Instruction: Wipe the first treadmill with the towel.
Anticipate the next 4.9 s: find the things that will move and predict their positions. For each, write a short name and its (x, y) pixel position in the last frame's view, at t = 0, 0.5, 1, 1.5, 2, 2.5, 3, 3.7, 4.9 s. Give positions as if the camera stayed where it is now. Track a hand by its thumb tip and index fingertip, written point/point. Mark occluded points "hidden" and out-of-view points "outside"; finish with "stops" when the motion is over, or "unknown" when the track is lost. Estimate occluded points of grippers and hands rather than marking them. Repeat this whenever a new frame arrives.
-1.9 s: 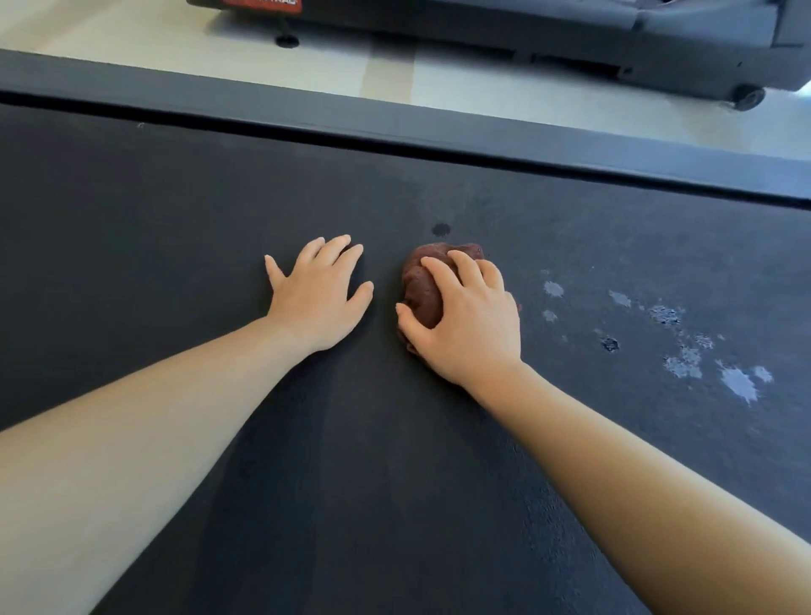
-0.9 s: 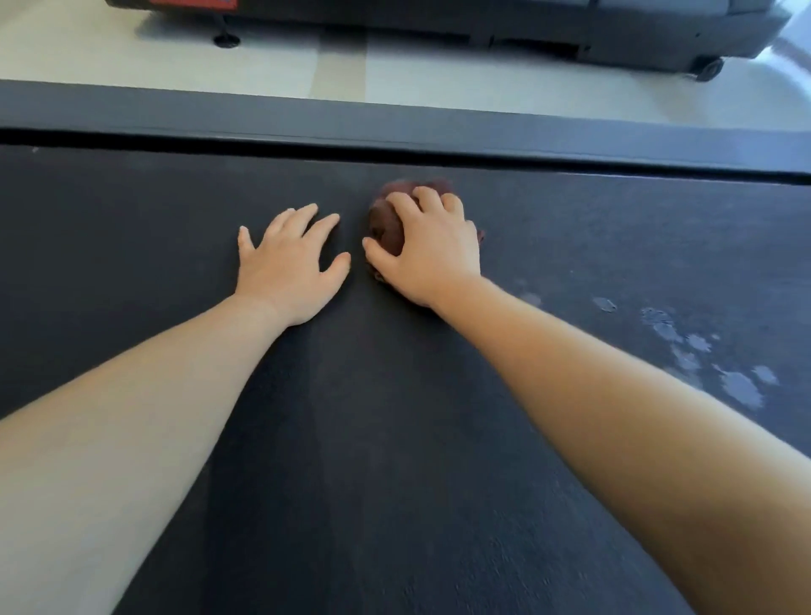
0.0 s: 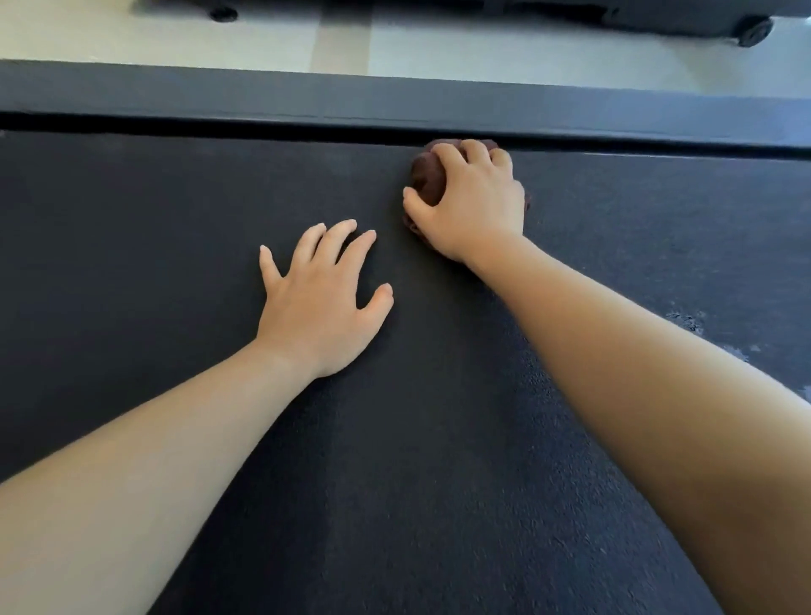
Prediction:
brown towel: (459, 186) (478, 281) (412, 610) (352, 502) outside (563, 374) (581, 380) (629, 344) (549, 191)
left hand: (385, 281)/(371, 227) (375, 288)/(364, 242) (282, 429)/(302, 367) (169, 553)/(215, 465) (365, 606)/(385, 485) (416, 589)/(414, 475) (495, 497)/(466, 403) (545, 407)/(539, 334) (497, 248)/(484, 203)
right hand: (408, 187)/(437, 151) (416, 302)/(449, 242) outside/(363, 532) (264, 553)/(314, 439) outside (500, 404)/(520, 330) (519, 419)/(534, 346) (570, 363)/(594, 297) (501, 190)/(521, 158)

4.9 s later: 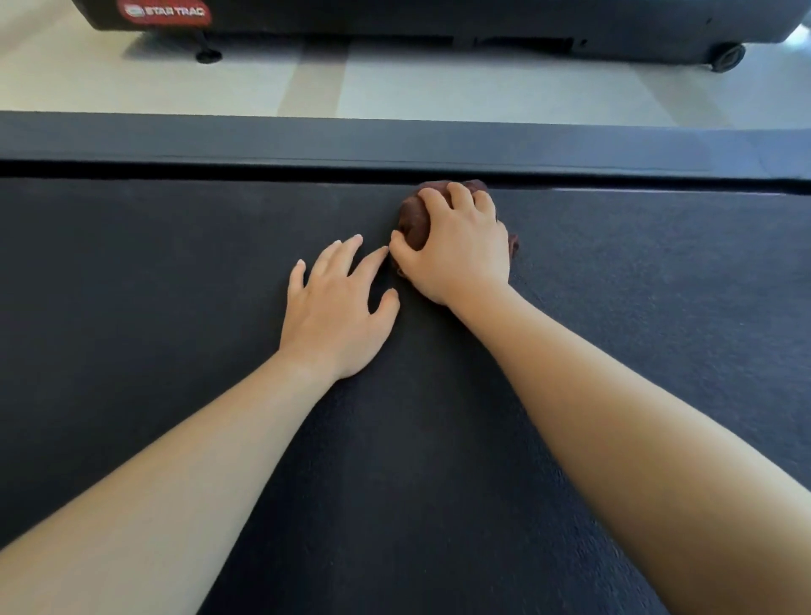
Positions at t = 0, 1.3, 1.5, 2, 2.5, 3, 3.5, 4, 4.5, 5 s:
brown towel: (450, 228) (592, 402) (582, 348) (530, 216) (553, 283) (608, 380) outside outside outside (782, 559)
left hand: (390, 286)/(383, 241) (487, 375)/(473, 318) (486, 344)/(483, 297) (482, 311)/(486, 268) (462, 389)/(464, 338) (467, 477)/(463, 415) outside/(460, 592) outside outside outside
right hand: (397, 229)/(424, 196) (526, 423)/(553, 353) (523, 362)/(549, 308) (483, 213)/(505, 182) (504, 304)/(513, 252) (543, 396)/(571, 334) outside outside outside (715, 609)/(715, 504)

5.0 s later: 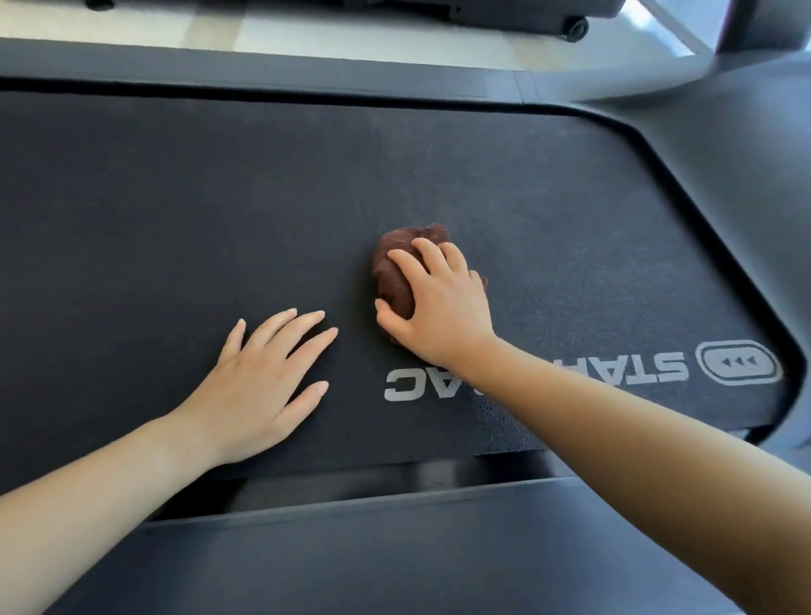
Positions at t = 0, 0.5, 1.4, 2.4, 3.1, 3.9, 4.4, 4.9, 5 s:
brown towel: (419, 276) (456, 264) (388, 121) (493, 338) (492, 346) (498, 314) (550, 306) (507, 214) (504, 201)
left hand: (325, 383)/(331, 333) (379, 304)/(382, 254) (358, 202)/(353, 167) (383, 404)/(379, 326) (388, 404)/(398, 345) (401, 395)/(418, 335) (454, 301)/(458, 262) (447, 237)/(455, 210) (445, 235)/(454, 210)
right hand: (378, 300)/(395, 258) (416, 276)/(433, 238) (354, 118)/(370, 99) (451, 362)/(471, 309) (457, 379)/(468, 323) (460, 337)/(473, 288) (512, 318)/(528, 274) (474, 217)/(490, 190) (470, 205)/(487, 178)

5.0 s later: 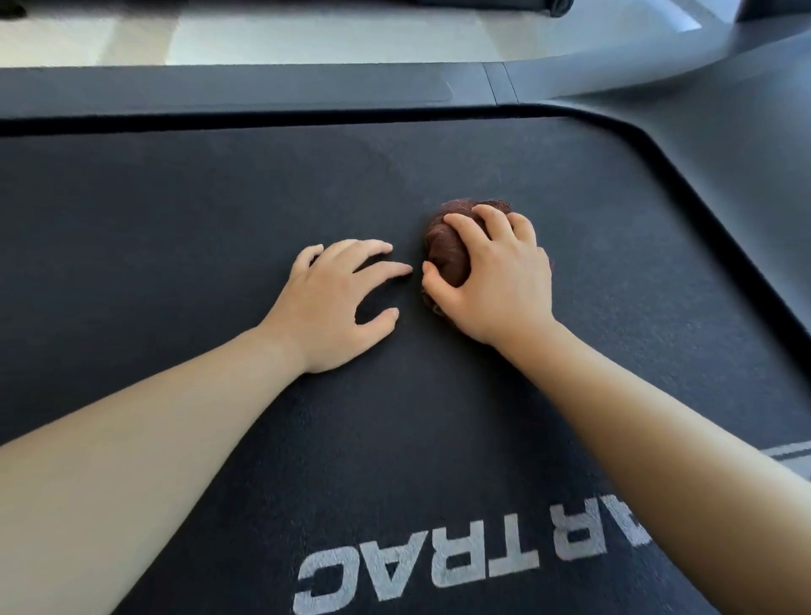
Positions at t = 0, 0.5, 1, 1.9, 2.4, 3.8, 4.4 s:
brown towel: (474, 252) (446, 169) (458, 187) (383, 134) (443, 195) (483, 143) (553, 135)
left hand: (394, 309)/(408, 268) (395, 304)/(406, 265) (394, 299)/(394, 239) (395, 298)/(394, 235) (396, 300)/(395, 244) (453, 213)/(433, 175) (508, 174)/(493, 144)
right hand: (427, 262)/(450, 219) (407, 168)/(426, 139) (415, 203)/(433, 165) (345, 147)/(356, 118) (407, 209)/(425, 168) (450, 140)/(456, 112) (522, 125)/(533, 105)

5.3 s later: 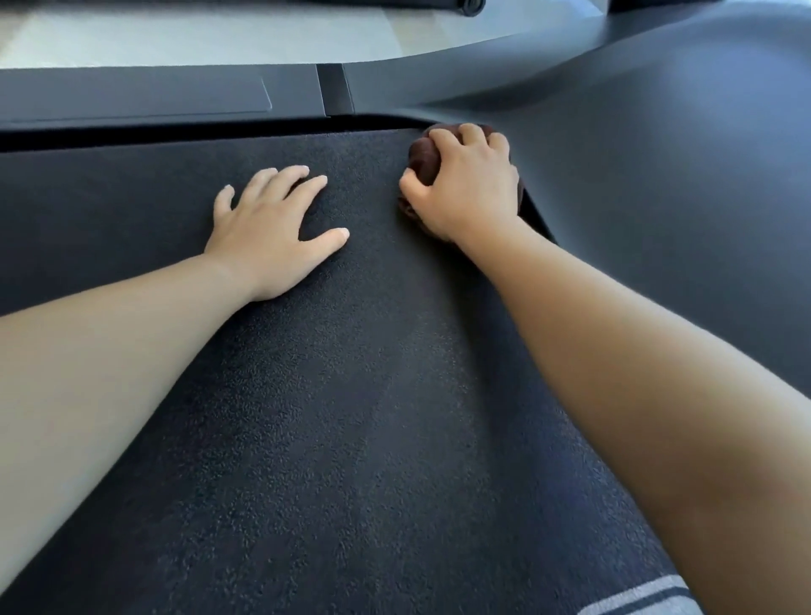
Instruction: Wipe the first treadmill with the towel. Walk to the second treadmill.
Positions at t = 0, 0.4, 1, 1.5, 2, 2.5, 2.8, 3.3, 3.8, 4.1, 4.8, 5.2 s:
brown towel: (456, 175) (460, 251) (489, 449) (562, 408) (583, 577) outside outside outside hidden hidden hidden hidden
left hand: (343, 227)/(321, 175) (326, 263)/(315, 211) (288, 495)/(289, 387) (313, 520)/(306, 405) (290, 536)/(295, 425) outside outside unknown
right hand: (409, 167)/(435, 137) (406, 266)/(429, 212) (425, 480)/(457, 390) (508, 434)/(535, 356) (492, 566)/(553, 474) outside/(459, 585) outside outside unknown

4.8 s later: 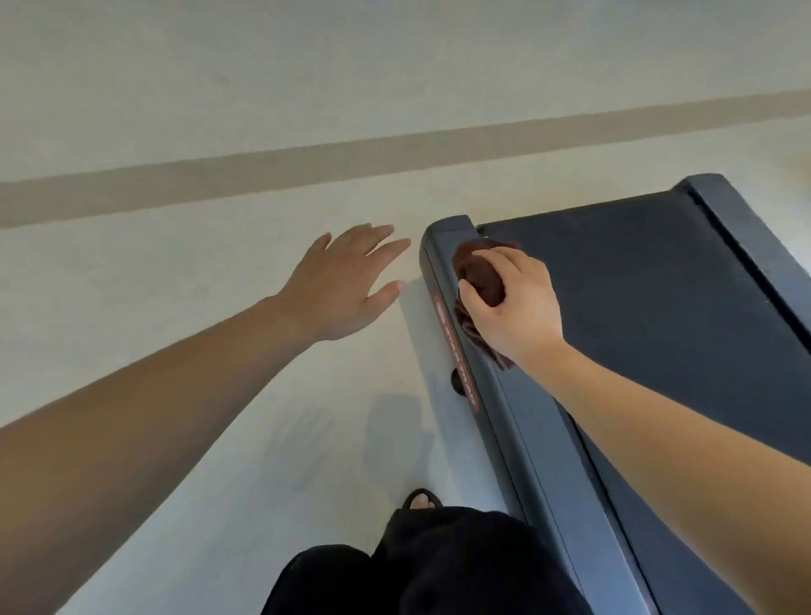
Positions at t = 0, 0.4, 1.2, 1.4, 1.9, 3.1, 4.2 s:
brown towel: (488, 290) outside outside outside outside outside outside
left hand: (397, 279)/(403, 235) outside unknown
right hand: (466, 280)/(475, 254) outside outside outside outside outside outside

